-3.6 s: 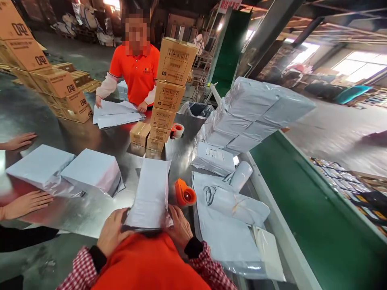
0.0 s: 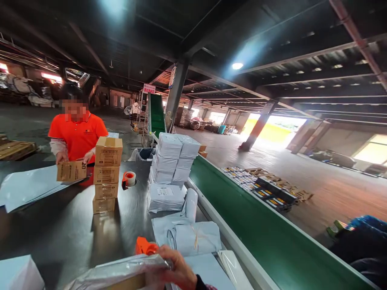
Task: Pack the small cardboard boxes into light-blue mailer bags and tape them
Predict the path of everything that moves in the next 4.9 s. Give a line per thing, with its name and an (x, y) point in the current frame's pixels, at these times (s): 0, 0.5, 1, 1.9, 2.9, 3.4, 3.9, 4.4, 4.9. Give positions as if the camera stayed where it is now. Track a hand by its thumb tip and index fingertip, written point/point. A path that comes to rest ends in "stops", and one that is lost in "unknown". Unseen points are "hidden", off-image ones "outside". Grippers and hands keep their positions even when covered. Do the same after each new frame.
light-blue mailer bag with a small cardboard box inside: (124, 276) (135, 264) outside outside outside outside outside outside outside
right hand: (155, 272)/(153, 267) (156, 255)/(154, 259) (120, 265)/(114, 264) outside (93, 239)/(92, 244) (109, 277)/(112, 285) (175, 273)/(174, 226) (163, 289)/outside (190, 202)/(179, 207)

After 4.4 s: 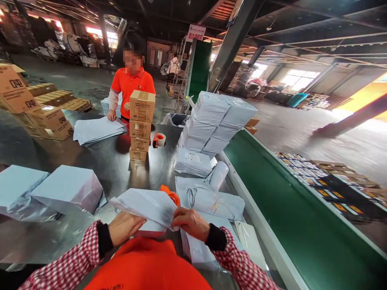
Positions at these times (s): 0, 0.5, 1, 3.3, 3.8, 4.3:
left hand: (142, 220)/(144, 224) (142, 221)/(145, 224) (143, 224)/(145, 224) (129, 202)/(127, 192) (118, 220)/(119, 217) (165, 282)/(165, 287)
right hand: (180, 223)/(171, 229) (227, 166)/(211, 168) (146, 209)/(136, 202) (169, 211)/(164, 199) (169, 230)/(165, 227) (161, 258)/(150, 264)

